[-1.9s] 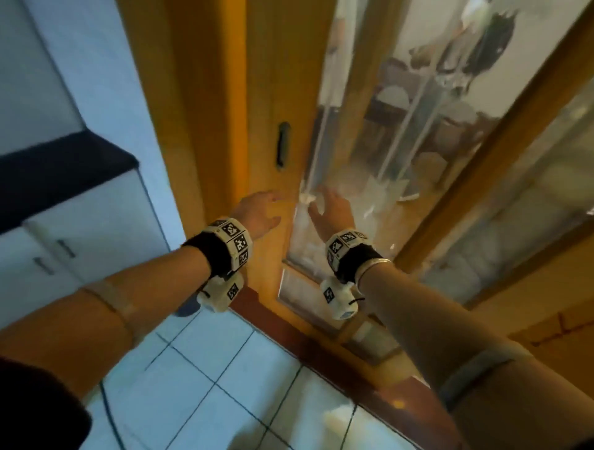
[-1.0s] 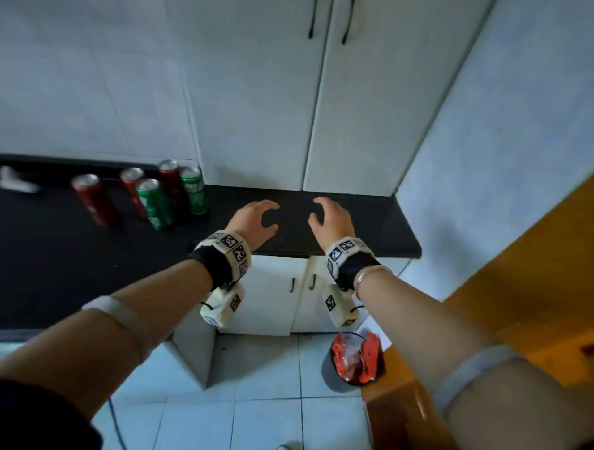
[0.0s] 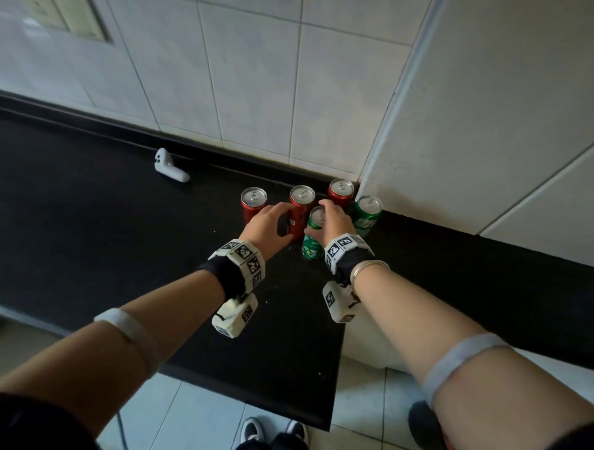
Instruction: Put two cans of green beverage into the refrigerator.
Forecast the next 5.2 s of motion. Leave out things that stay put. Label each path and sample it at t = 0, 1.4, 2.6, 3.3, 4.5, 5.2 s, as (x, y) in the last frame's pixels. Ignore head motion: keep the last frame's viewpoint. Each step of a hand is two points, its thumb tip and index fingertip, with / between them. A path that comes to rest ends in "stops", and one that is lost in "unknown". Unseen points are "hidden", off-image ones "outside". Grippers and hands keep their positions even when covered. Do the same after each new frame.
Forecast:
green soda can: (314, 236) (303, 231) outside hidden hidden hidden
green soda can: (366, 215) (360, 220) outside hidden hidden hidden
left hand: (291, 235)/(292, 206) (313, 250)/(301, 216) outside unknown
right hand: (306, 230)/(320, 203) (349, 220)/(376, 201) outside unknown

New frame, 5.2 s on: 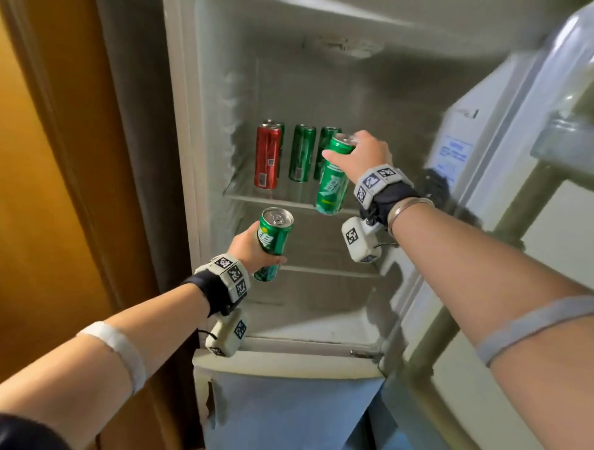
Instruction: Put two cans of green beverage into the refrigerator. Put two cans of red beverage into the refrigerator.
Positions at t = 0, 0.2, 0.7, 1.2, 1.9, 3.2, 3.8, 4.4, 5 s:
green soda can: (272, 242) (272, 235) (275, 236) (279, 229) (281, 208) (297, 163) (297, 163) hidden hidden
green soda can: (335, 174) (344, 162) (359, 168) (366, 163) (366, 163) (366, 163) hidden hidden hidden
left hand: (287, 260)/(272, 234) (282, 247)/(269, 229) (286, 242)/(274, 218) (293, 237)/(280, 214) (290, 226)/(276, 202) (248, 237)/(243, 228) outside unknown
right hand: (324, 149)/(351, 142) (335, 140)/(361, 139) (355, 150)/(377, 146) (311, 152)/(312, 160) (275, 180)/(286, 172) (289, 152)/(302, 127) (75, 321)/(67, 279) unknown

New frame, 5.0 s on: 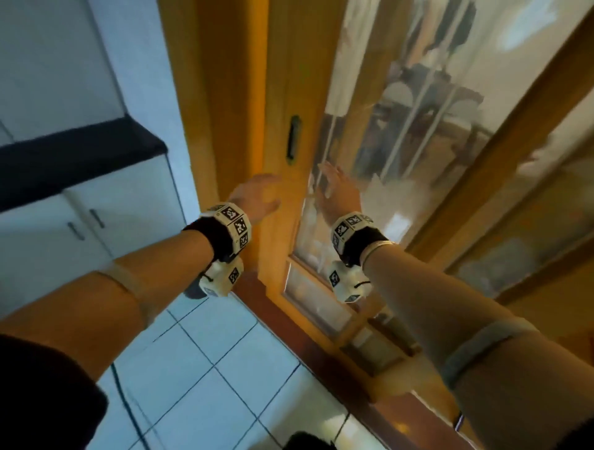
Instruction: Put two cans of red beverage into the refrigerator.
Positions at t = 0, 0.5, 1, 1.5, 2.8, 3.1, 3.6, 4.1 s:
left hand: (279, 199)/(279, 175) (130, 162)/(118, 143) outside outside outside outside outside outside
right hand: (318, 184)/(320, 162) (164, 144)/(161, 126) outside outside outside outside outside outside

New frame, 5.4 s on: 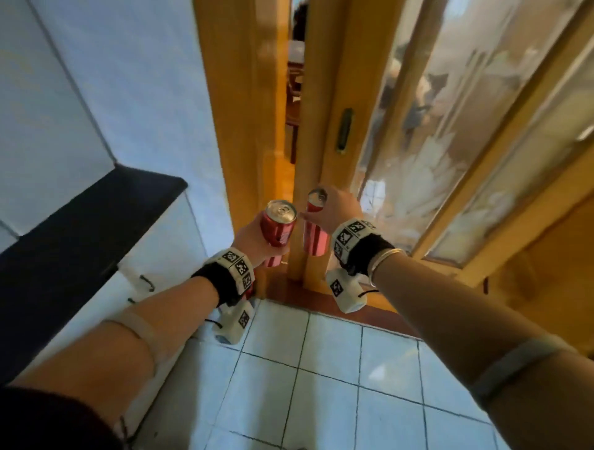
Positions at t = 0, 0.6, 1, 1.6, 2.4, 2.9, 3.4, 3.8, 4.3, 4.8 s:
red cola can: (277, 232) (469, 206) (587, 216) outside outside outside outside outside outside hidden
red cola can: (316, 225) (507, 223) outside outside outside outside outside outside stops
left hand: (291, 251)/(273, 219) (469, 227)/(472, 197) (581, 234)/outside outside outside outside outside outside outside outside
right hand: (299, 212)/(313, 193) (500, 201)/(525, 195) outside outside unknown

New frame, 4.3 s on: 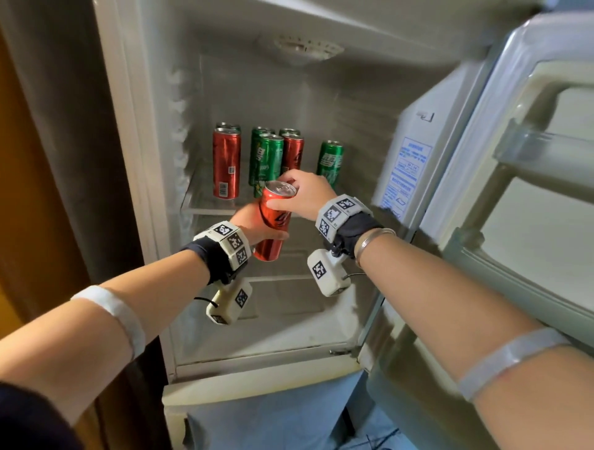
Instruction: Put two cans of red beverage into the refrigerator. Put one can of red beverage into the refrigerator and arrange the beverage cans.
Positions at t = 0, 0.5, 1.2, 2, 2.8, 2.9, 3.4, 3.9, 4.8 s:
red cola can: (273, 220) (338, 171) (347, 174) (352, 172) stops
left hand: (289, 236)/(277, 212) (274, 233)/(266, 220) (267, 237)/(262, 230) (276, 272)/(275, 248) outside outside unknown
right hand: (267, 202)/(276, 183) (331, 144)/(351, 137) (345, 153)/(355, 148) (341, 204)/(348, 184) outside outside unknown

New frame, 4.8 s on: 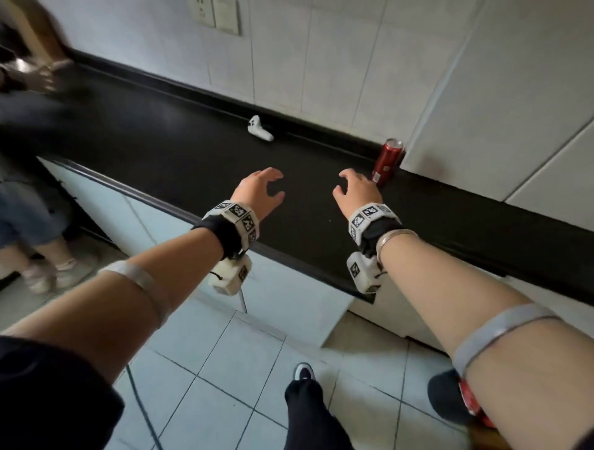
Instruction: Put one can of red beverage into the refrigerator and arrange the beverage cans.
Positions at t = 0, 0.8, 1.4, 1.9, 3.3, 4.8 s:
red cola can: (387, 161) (383, 160) (406, 162) (514, 252) hidden hidden
left hand: (282, 193)/(280, 176) (346, 149)/(345, 140) (377, 148)/(383, 133) (481, 218)/(500, 205) unknown
right hand: (339, 186)/(342, 175) (379, 156)/(390, 140) (401, 152)/(420, 138) (517, 219)/(561, 218) unknown

